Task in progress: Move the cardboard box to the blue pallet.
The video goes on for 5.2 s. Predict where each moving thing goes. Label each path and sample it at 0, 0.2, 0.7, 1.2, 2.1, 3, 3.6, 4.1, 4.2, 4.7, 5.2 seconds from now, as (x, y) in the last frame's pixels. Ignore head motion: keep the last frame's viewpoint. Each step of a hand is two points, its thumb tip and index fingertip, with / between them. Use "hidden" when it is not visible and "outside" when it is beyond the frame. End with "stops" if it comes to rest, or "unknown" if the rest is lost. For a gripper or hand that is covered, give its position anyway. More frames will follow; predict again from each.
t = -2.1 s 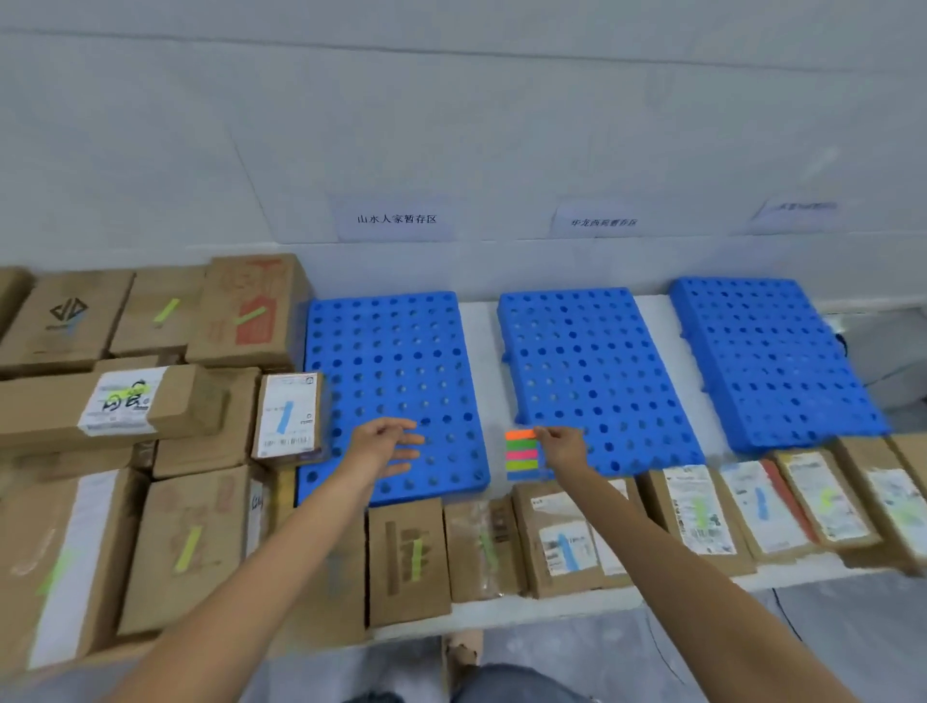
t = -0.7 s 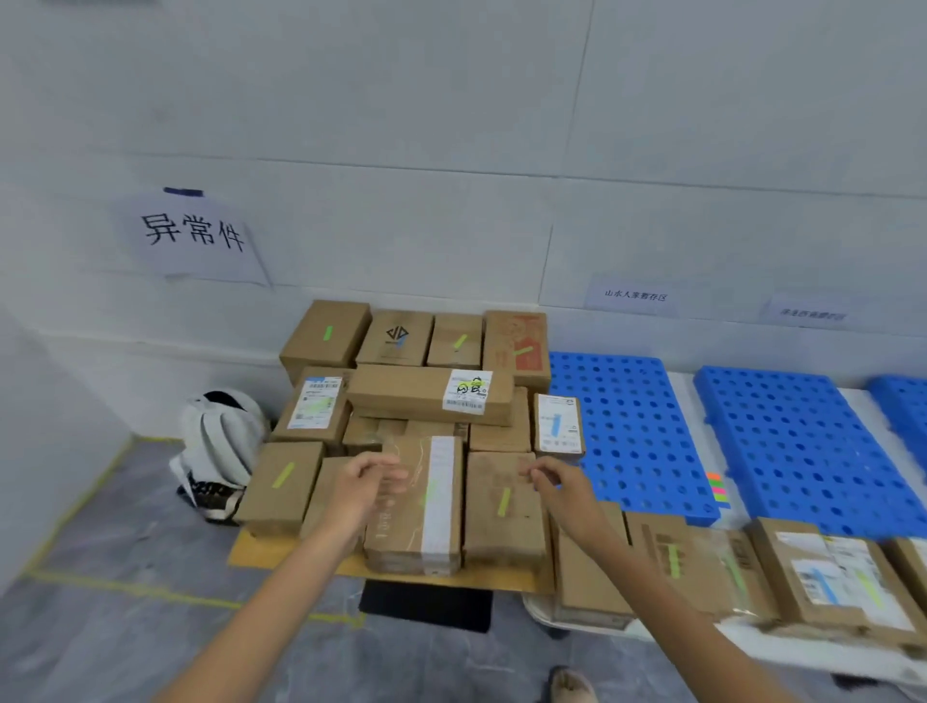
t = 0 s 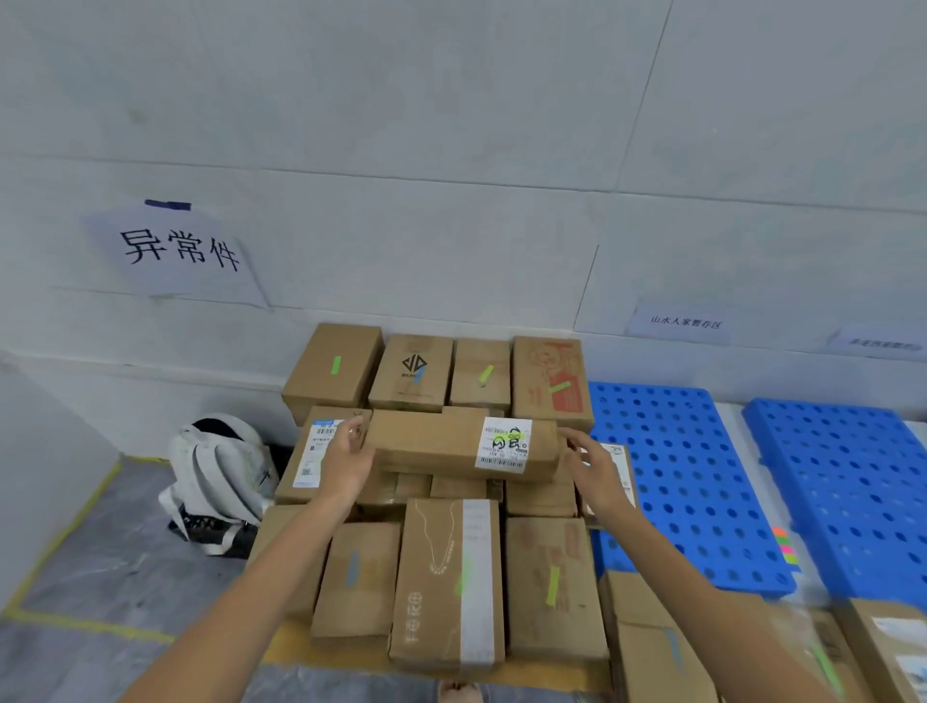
long narrow cardboard box: (462, 444) (461, 443) (479, 419) (661, 507) (666, 407) (652, 388) stops
plain cardboard box with blue tab: (659, 645) (659, 645) (659, 645) (659, 645) (659, 645) (659, 645) (659, 645) (651, 645) (658, 647) (686, 581) (861, 482)
left hand: (378, 435)/(365, 417) (390, 441)/(370, 412) (384, 411)/(374, 405) (557, 485)/(544, 478) (625, 409)/(622, 395) (617, 407)/(618, 383) (633, 537)/(637, 525) (645, 655)/(638, 632) (646, 656)/(644, 636) (690, 582)/(689, 557) (883, 512)/(873, 468)
right hand: (564, 445)/(557, 430) (550, 445)/(548, 420) (599, 435)/(593, 403) (844, 569)/(840, 525) (761, 425)/(749, 396) (729, 425)/(731, 385) (739, 565)/(717, 552) (707, 657)/(684, 627) (719, 654)/(699, 629) (745, 627)/(733, 581) outside/(925, 481)

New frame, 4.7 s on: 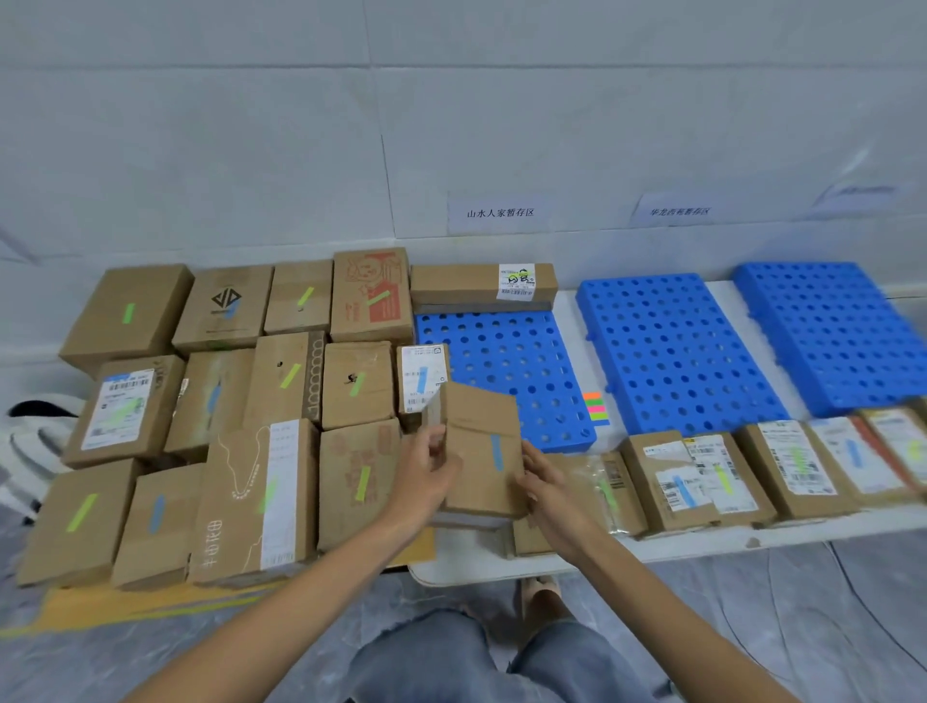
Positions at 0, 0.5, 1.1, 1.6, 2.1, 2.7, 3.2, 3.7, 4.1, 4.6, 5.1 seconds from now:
plain cardboard box with blue tab: (478, 452) (608, 336) (640, 306) (618, 274) stops
small printed box with yellow tab: (533, 533) (533, 533) (533, 533) (533, 533) (533, 533) (531, 487) (582, 368) (560, 336) (491, 313) (465, 301) (463, 312)
left hand: (456, 452)/(457, 431) (612, 356)/(607, 319) (649, 312)/(631, 294) (612, 279)/(604, 265) (584, 368)/(577, 351) (530, 492)/(510, 465) (578, 378)/(547, 343) (549, 341)/(537, 327) (477, 319)/(475, 300) (447, 304)/(447, 289) (453, 355)/(439, 304)
right hand: (517, 479)/(514, 444) (649, 367)/(647, 322) (679, 322)/(670, 293) (643, 288)/(635, 260) (667, 372)/(650, 370) (584, 494)/(556, 473) (640, 384)/(619, 359) (608, 348)/(588, 321) (524, 324)/(515, 298) (499, 323)/(488, 290) (498, 326)/(486, 300)

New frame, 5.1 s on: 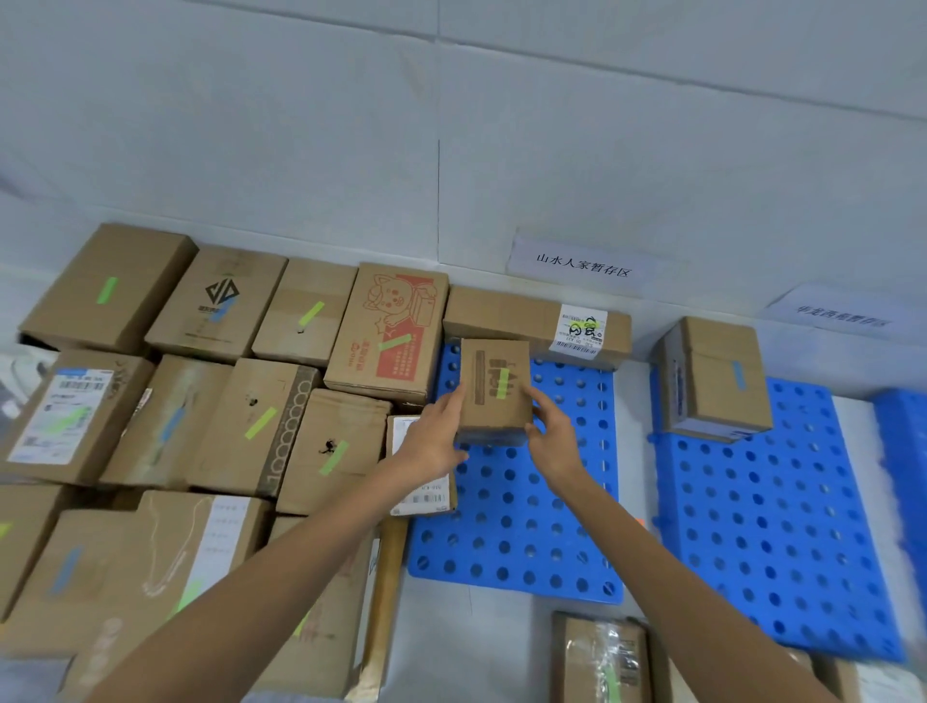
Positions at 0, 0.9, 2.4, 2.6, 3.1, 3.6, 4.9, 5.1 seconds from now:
small printed box with yellow tab: (494, 388) (471, 376) (450, 370) stops
small clear-taped box with green tab: (601, 661) (601, 661) (578, 666) (575, 672) (760, 561) outside outside outside
left hand: (464, 452)/(464, 377) (447, 412)/(454, 382) (567, 678)/(557, 653) (558, 687)/(559, 655) (734, 607)/(772, 575) outside outside outside
right hand: (533, 429)/(526, 387) (497, 418)/(499, 374) (616, 685)/(606, 637) (629, 689)/(612, 643) (863, 622)/(855, 561) outside outside outside

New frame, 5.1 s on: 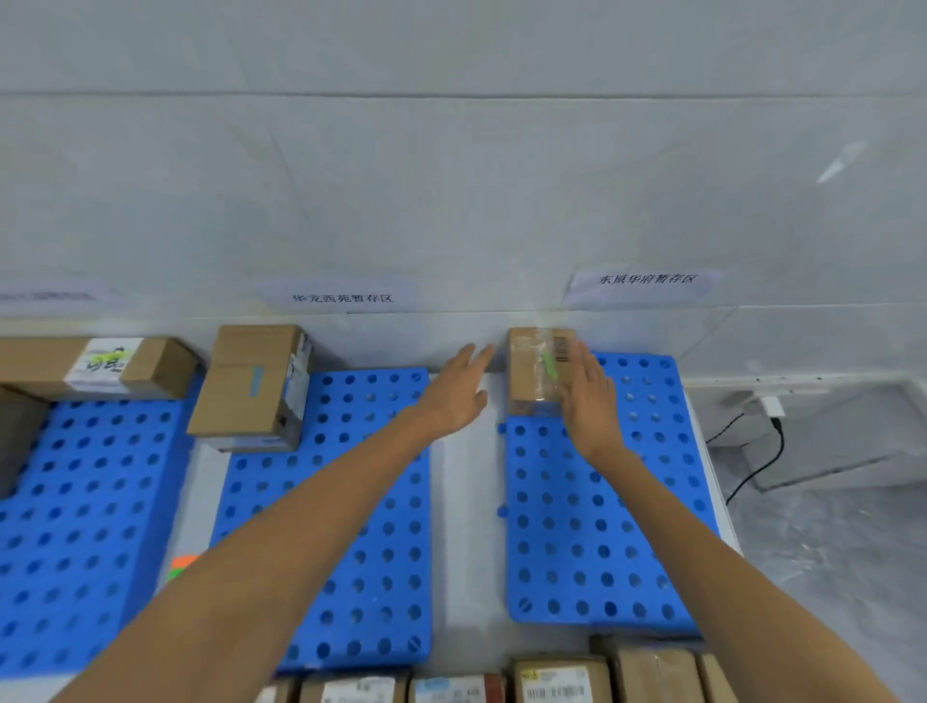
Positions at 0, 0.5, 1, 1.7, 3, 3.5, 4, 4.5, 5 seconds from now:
box with torn label and blue tab: hidden outside outside (250, 566) (323, 381) stops
labelled box with yellow tab: hidden outside outside outside outside outside outside (11, 521) (24, 437)
left hand: (481, 390)/(487, 342) (146, 641)/(176, 598) outside (210, 613)/(232, 535) (137, 651)/(169, 613) outside outside outside outside
right hand: (577, 397)/(575, 339) (308, 635)/(295, 603) outside (289, 603)/(293, 555) (236, 690)/(231, 680) outside outside (10, 609)/(20, 539) outside/(17, 458)

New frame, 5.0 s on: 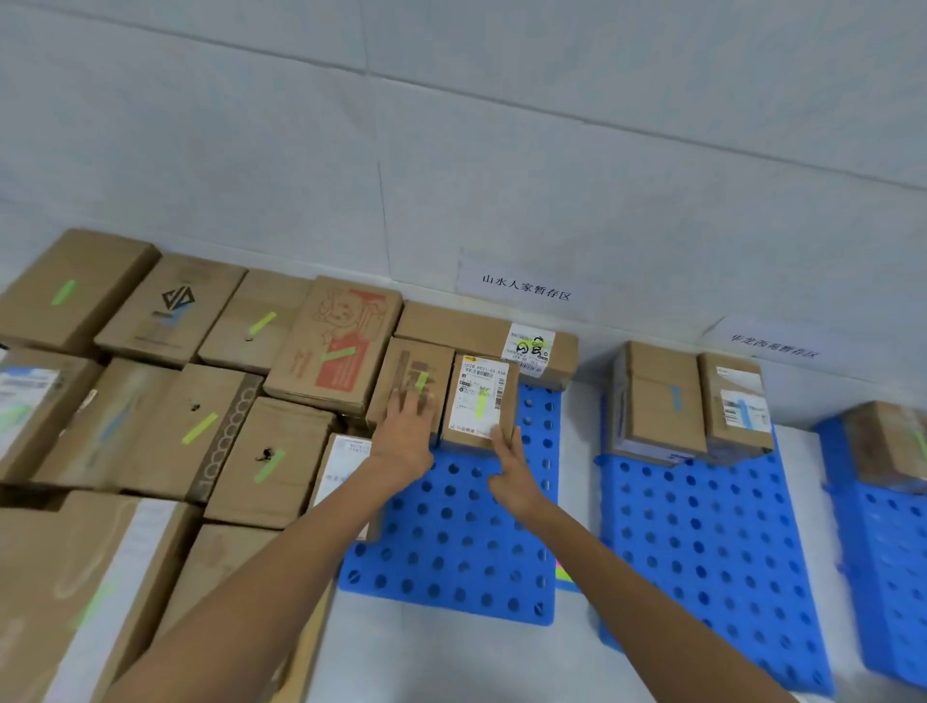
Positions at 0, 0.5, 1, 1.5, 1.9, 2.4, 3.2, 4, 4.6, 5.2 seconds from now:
red-edged box with blue tab: outside outside outside outside outside outside outside outside (834, 594) (820, 452)
left hand: (419, 446)/(430, 390) (412, 437)/(429, 389) (706, 677)/(703, 645) outside outside outside outside outside (858, 672)/(831, 591) (755, 463)/(741, 412)
right hand: (496, 477)/(501, 422) (540, 468)/(537, 427) outside outside outside outside outside outside (900, 681)/(899, 618) (877, 496)/(847, 454)

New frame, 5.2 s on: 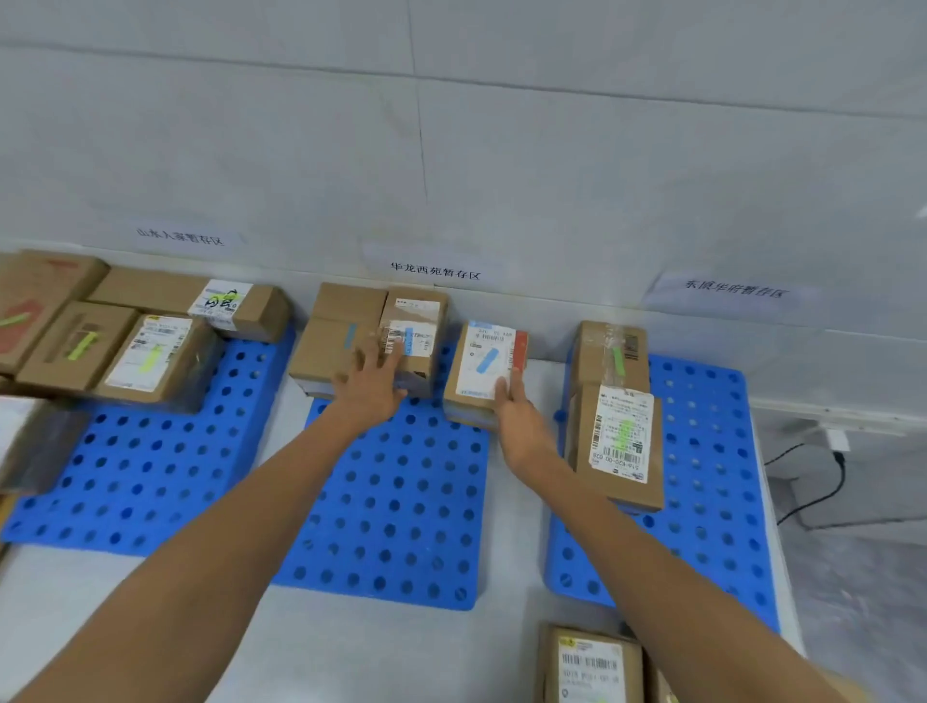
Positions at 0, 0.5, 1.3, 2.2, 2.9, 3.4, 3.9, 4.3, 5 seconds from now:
red-edged box with blue tab: (487, 373) (471, 346) stops
box with handwritten label and yellow tab: (591, 667) (591, 667) (568, 690) (314, 507) (245, 400) (253, 368) (229, 369) (221, 367) (221, 367)
left hand: (403, 388)/(396, 339) (370, 395)/(386, 335) outside/(547, 690) (214, 556)/(232, 541) (113, 397)/(143, 370) (111, 399)/(142, 358) (146, 408)/(176, 381) (354, 525)/(383, 512) outside
right hand: (489, 405)/(491, 370) (502, 386)/(498, 343) outside (317, 598)/(311, 545) (196, 429)/(222, 384) (209, 389)/(224, 344) (225, 412)/(212, 381) (485, 565)/(461, 549) outside

